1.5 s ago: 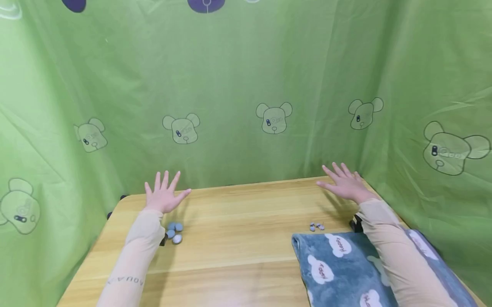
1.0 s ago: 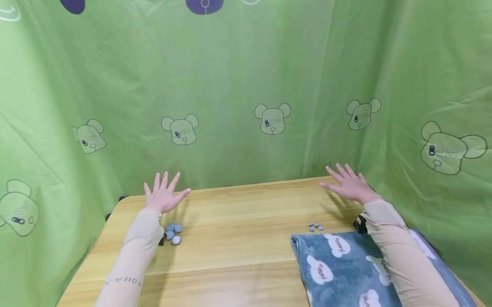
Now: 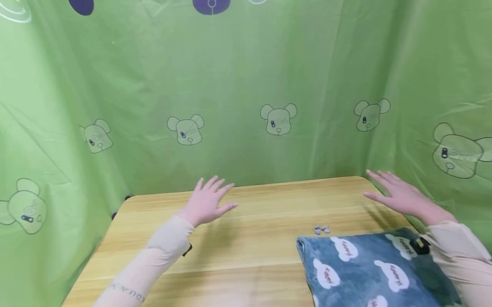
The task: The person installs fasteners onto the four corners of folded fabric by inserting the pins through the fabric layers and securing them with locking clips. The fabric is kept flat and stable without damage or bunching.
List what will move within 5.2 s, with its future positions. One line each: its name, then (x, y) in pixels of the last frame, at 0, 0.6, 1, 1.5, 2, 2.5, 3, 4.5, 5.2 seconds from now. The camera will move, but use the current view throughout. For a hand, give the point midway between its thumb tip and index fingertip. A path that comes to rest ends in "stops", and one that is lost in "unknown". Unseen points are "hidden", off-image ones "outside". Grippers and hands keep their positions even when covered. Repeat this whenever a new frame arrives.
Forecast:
folded teal bear-print blanket: (374, 273) (374, 273) (374, 273) (375, 271) (367, 271) (347, 273) (318, 273) (262, 269) (254, 245)
left hand: (248, 194) (305, 242) (329, 267) (332, 280) (323, 283) (302, 280) (273, 277) (220, 274) (221, 249)
right hand: (377, 181) (403, 220) (407, 243) (407, 253) (400, 256) (381, 257) (353, 260) (301, 260) (291, 234)

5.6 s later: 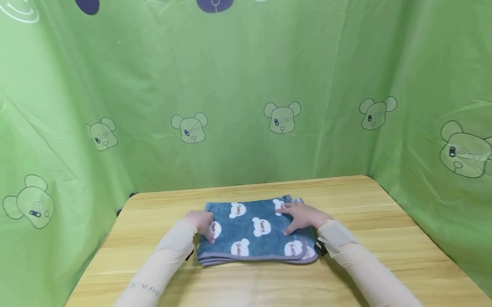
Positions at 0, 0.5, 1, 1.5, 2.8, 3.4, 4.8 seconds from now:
left hand: (225, 234) (226, 227) (229, 225) (243, 226) (298, 247) stops
right hand: (291, 221) (290, 214) (301, 201) (337, 205) (341, 227) (336, 226) (348, 222)

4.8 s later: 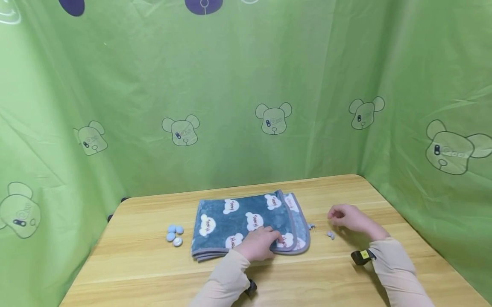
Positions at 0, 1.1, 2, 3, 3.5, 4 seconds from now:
left hand: (288, 248) (289, 246) (289, 245) (289, 240) (286, 233) (277, 217)
right hand: (340, 221) (332, 228) (335, 225) (341, 232) (340, 234) (339, 230)

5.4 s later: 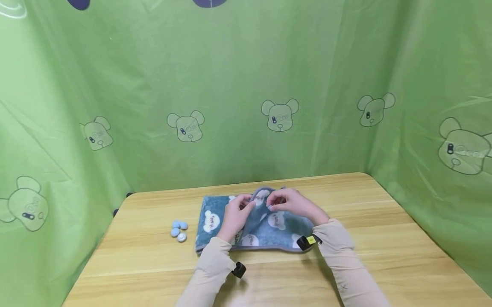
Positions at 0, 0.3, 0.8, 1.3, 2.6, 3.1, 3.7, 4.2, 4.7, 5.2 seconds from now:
round light blue locking clip: (181, 237) (181, 237) (181, 237) (181, 237) (181, 237) (181, 237) (184, 236) (188, 225) (209, 191) (238, 185)
left hand: (267, 199) (269, 200) (273, 202) (275, 204) (233, 199) (201, 229) (197, 238) (203, 225) (225, 190) (250, 182)
right hand: (280, 206) (278, 204) (277, 200) (277, 188) (275, 199) stops

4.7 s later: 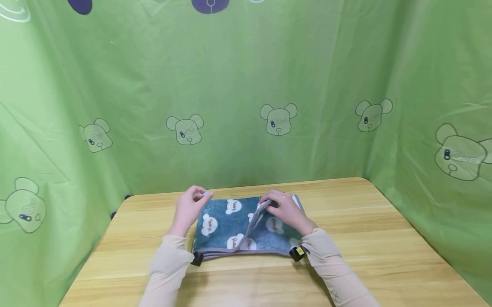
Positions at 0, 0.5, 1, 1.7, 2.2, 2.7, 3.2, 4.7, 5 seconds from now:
round light blue locking clip: (208, 194) (236, 188) (254, 195) (255, 196) (256, 198) (258, 198) (260, 198) hidden hidden
left hand: (223, 193) (248, 186) (264, 193) (266, 193) (268, 196) (270, 196) (275, 203) (245, 209) (238, 209)
right hand: (273, 204) (272, 205) (272, 205) (272, 206) (273, 204) (273, 203) (276, 203) (304, 183) (320, 187)

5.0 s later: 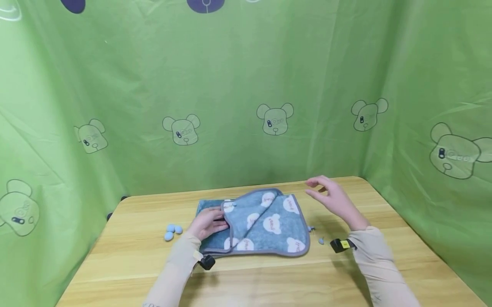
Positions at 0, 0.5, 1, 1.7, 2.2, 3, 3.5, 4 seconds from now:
small blue fastener pin: (321, 241) (321, 241) (321, 241) (321, 241) (321, 241) (304, 220) (281, 211) (275, 208)
left hand: (235, 209) (236, 205) (286, 239) (296, 250) (296, 238) (278, 205) (274, 201) (278, 203)
right hand: (316, 187) (328, 216) (331, 239) (334, 243) (335, 242) (315, 220) (291, 210) (288, 208)

